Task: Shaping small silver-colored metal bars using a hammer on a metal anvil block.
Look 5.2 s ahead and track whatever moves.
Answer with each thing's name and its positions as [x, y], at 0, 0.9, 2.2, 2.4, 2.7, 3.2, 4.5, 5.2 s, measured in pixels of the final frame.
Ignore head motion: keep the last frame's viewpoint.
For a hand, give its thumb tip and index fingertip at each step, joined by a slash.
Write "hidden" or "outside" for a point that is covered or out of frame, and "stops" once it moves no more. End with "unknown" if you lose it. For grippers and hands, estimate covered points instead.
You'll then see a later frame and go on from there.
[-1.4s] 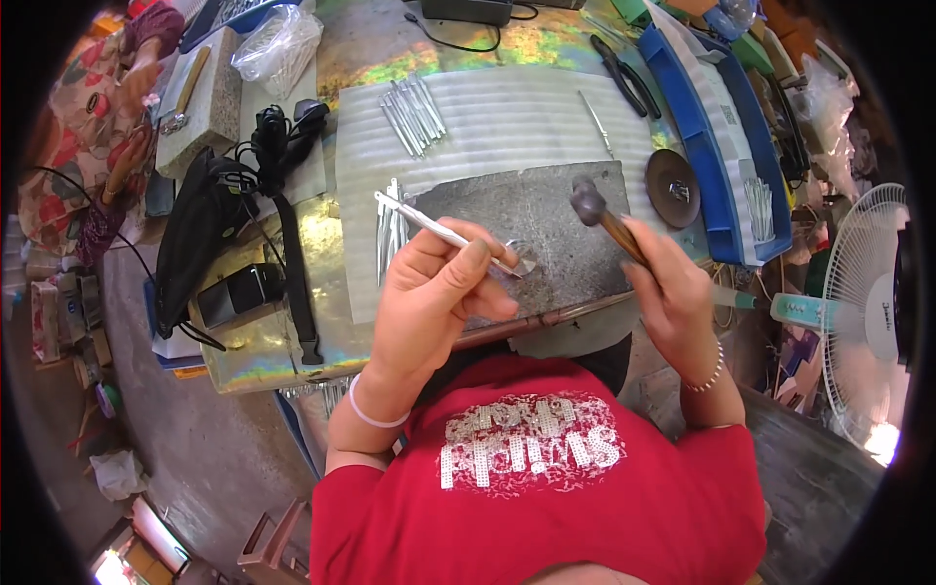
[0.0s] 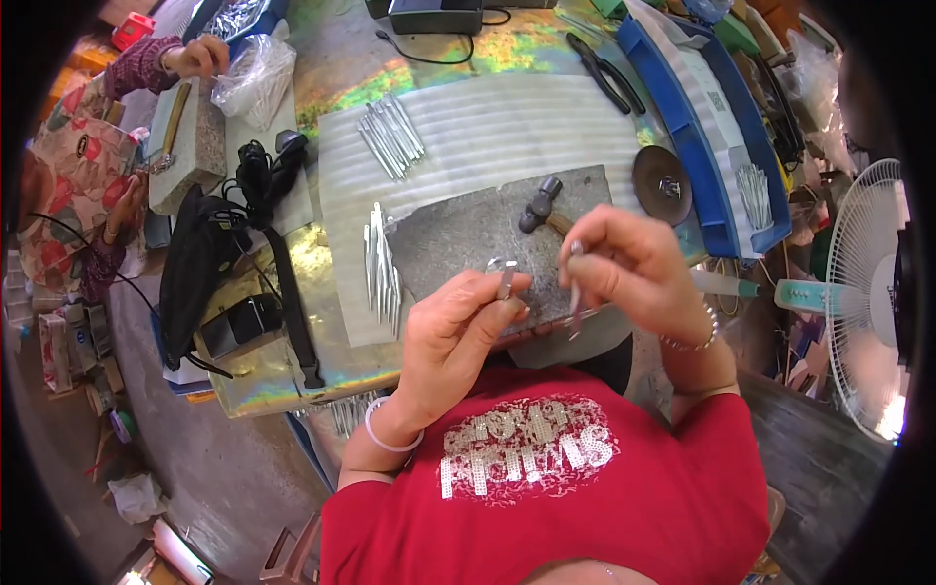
flat silver metal bar: [506, 282] [534, 319] [541, 362] [543, 361] [557, 354] [596, 337] [567, 310] [530, 346]
silver metal bar with pointed tip: [575, 290] [552, 308] [549, 361] [551, 361] [565, 355] [608, 329] [589, 125] [589, 125]
left hand: [507, 307]/[517, 280] [535, 336]/[530, 328] [562, 345]/[534, 341] [569, 341]/[539, 341] [585, 338]/[552, 336] [615, 333]/[589, 321] [539, 330]/[536, 322] [531, 359]/[525, 355]
right hand: [576, 267]/[567, 259] [546, 322]/[548, 307] [560, 289]/[564, 303] [562, 288]/[566, 302] [584, 277]/[587, 295] [634, 270]/[626, 284] [572, 308]/[562, 297] unknown

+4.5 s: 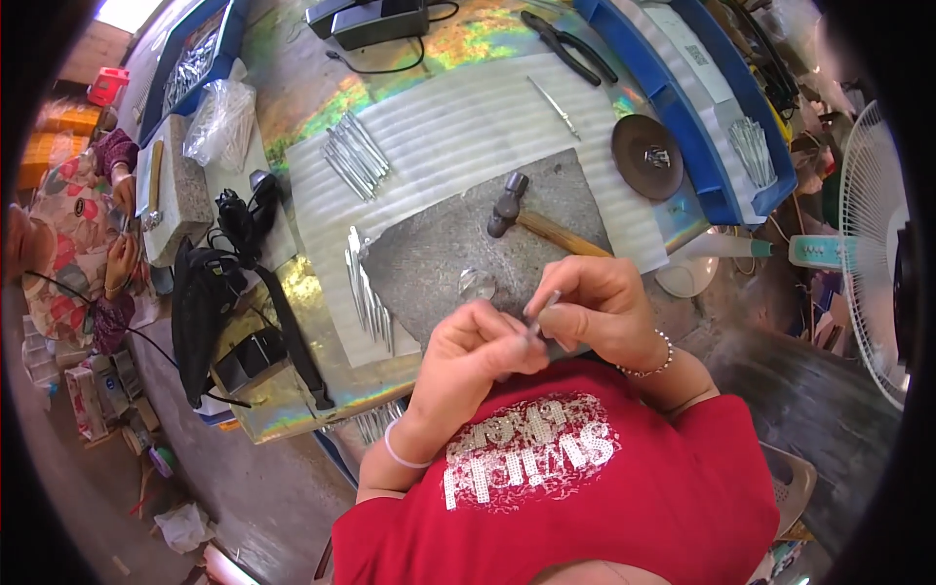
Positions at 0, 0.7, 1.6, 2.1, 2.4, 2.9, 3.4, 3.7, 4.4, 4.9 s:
ball-peen hammer with wooden handle: [544, 228] [544, 228] [544, 228] [544, 228] [544, 228] [544, 228] [544, 228] [547, 233] [639, 208] [658, 150]
flat silver metal bar: [540, 319] [510, 357] [480, 325] [326, 196] [334, 141] hidden hidden hidden hidden hidden
flat silver metal bar: hidden hidden hidden hidden hidden hidden hidden hidden [299, 249] [401, 332]
left hand: [514, 342]/[511, 333] [511, 371]/[507, 366] [471, 350]/[466, 336] [299, 180]/[311, 178] [349, 142]/[332, 137] [327, 252]/[319, 238] [334, 219]/[330, 204] [332, 203]/[326, 191] [322, 297]/[310, 259] [415, 320]/[400, 311]

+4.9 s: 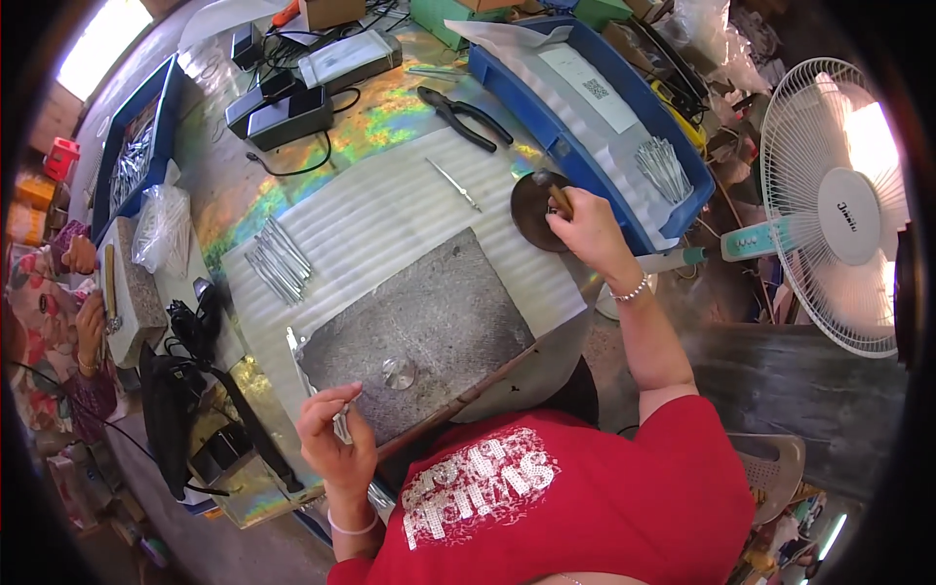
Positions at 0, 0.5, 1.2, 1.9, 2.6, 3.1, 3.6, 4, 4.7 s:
ball-peen hammer with wooden handle: [560, 200] [541, 188] [565, 262] [455, 360] [444, 350] [419, 356] [452, 344] [457, 350] [415, 419]
flat silver metal bar: [342, 420] [338, 408] [344, 405] [379, 381] [346, 399] [345, 397] [366, 394] [370, 392] [430, 398]
left hand: [353, 407]/[337, 403] [356, 399]/[356, 387] [371, 411]/[367, 395] [391, 395]/[405, 382] [361, 406]/[368, 396] [381, 392]/[380, 386] [392, 384]/[395, 379] [393, 384]/[395, 380] [417, 397]/[413, 374]
right hand: [557, 213]/[564, 210] [554, 206]/[559, 203] [550, 309]/[550, 305] [450, 402]/[434, 386] [444, 398]/[426, 350] [427, 378]/[414, 340] [458, 364]/[449, 331] [460, 380]/[447, 346] [440, 426]/[418, 392]

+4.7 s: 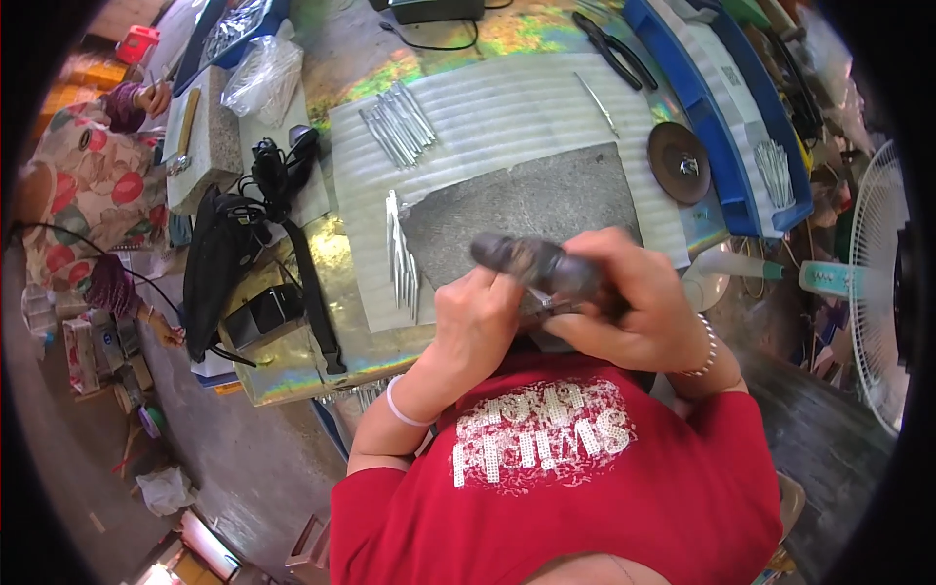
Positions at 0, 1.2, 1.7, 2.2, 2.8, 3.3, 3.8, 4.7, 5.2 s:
ball-peen hammer with wooden handle: [573, 284] [608, 319] [670, 275] [569, 198] stops
silver metal bar with pointed tip: [597, 105] [597, 105] [597, 105] [597, 105] [603, 146] [610, 210] [559, 272] [567, 286] [551, 275]
flat silver metal bar: [535, 297] [527, 278] [462, 255] [420, 235] [386, 260] [460, 265] [530, 272] [553, 291] [542, 311]
left hand: [519, 293]/[527, 265] [513, 272]/[521, 265] [507, 274]/[507, 270] [447, 241]/[465, 247] [428, 258]/[446, 263] [465, 255]/[482, 249] [528, 297]/[528, 278] [539, 317]/[543, 293] [541, 321]/[533, 306]
right hand: [567, 315]/[564, 265] [635, 351]/[623, 287] [666, 315]/[665, 245] [597, 234]/[587, 189] [551, 92]/[551, 81] [621, 223]/[618, 210] [547, 283]/[551, 265] [550, 299]/[560, 277] [543, 284]/[557, 282]

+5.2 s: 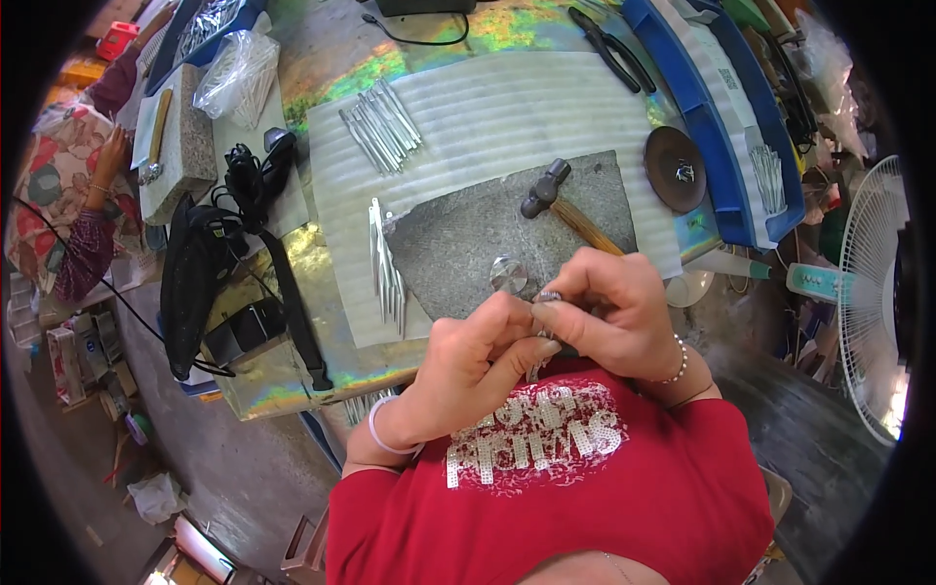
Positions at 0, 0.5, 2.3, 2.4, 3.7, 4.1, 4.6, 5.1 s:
ball-peen hammer with wooden handle: [576, 221] [576, 221] [576, 221] [579, 215] [607, 258] [556, 337] [634, 360] [716, 398]
silver metal bar with pointed tip: [551, 298] [537, 325] [575, 97] stops
flat silver metal bar: [540, 333] [529, 333] [453, 271] [455, 270] [461, 281] [491, 289] [524, 297] [522, 300]
left hand: [539, 344]/[531, 328] [540, 326]/[522, 311] [487, 283]/[485, 269] [489, 281]/[489, 268] [492, 280]/[492, 276] [521, 315]/[530, 290] [509, 295]/[521, 287] [508, 293]/[518, 286]
right hand: [544, 311]/[558, 307] [530, 259]/[543, 273] [601, 256]/[603, 208] [600, 259]/[602, 212] [610, 293]/[612, 257] [544, 351]/[539, 323] [636, 380]/[631, 331] [638, 409]/[623, 346]

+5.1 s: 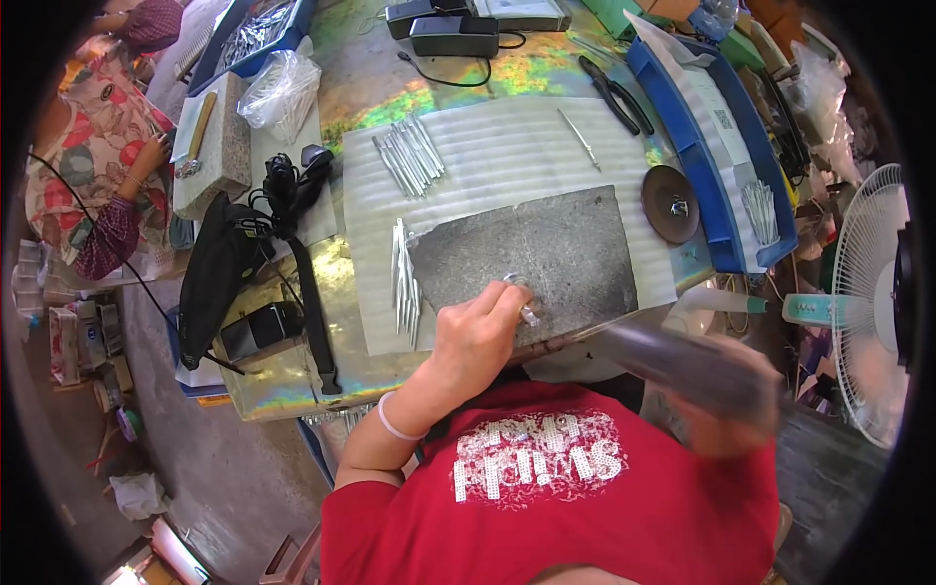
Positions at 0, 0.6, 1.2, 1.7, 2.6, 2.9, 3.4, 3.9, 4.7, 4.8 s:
ball-peen hammer with wooden handle: [702, 380] [591, 244] [576, 247] stops
silver metal bar with pointed tip: [579, 139] [579, 139] [579, 139] [624, 216] [554, 305] [559, 305] [563, 324] [546, 357] [552, 367] [553, 365]
flat silver metal bar: [526, 313] [442, 273] [439, 278] [479, 295] [539, 309] [546, 307] [551, 328] [534, 369] stops
left hand: [514, 307]/[524, 300] [464, 281]/[478, 281] [462, 289]/[465, 274] [484, 302]/[499, 284] [535, 335]/[532, 316] [541, 334]/[537, 318] [546, 357]/[538, 341] [547, 355]/[529, 352] [561, 345]/[534, 349] [561, 341]/[536, 347]
right hand: [632, 405]/[616, 345] [606, 279]/[602, 234] [585, 130]/[591, 115] [609, 174]/[606, 180] [543, 317]/[549, 294] [545, 315]/[556, 299] [548, 335]/[562, 322] [539, 310]/[551, 321] [557, 301]/[559, 312] [557, 298]/[559, 308]

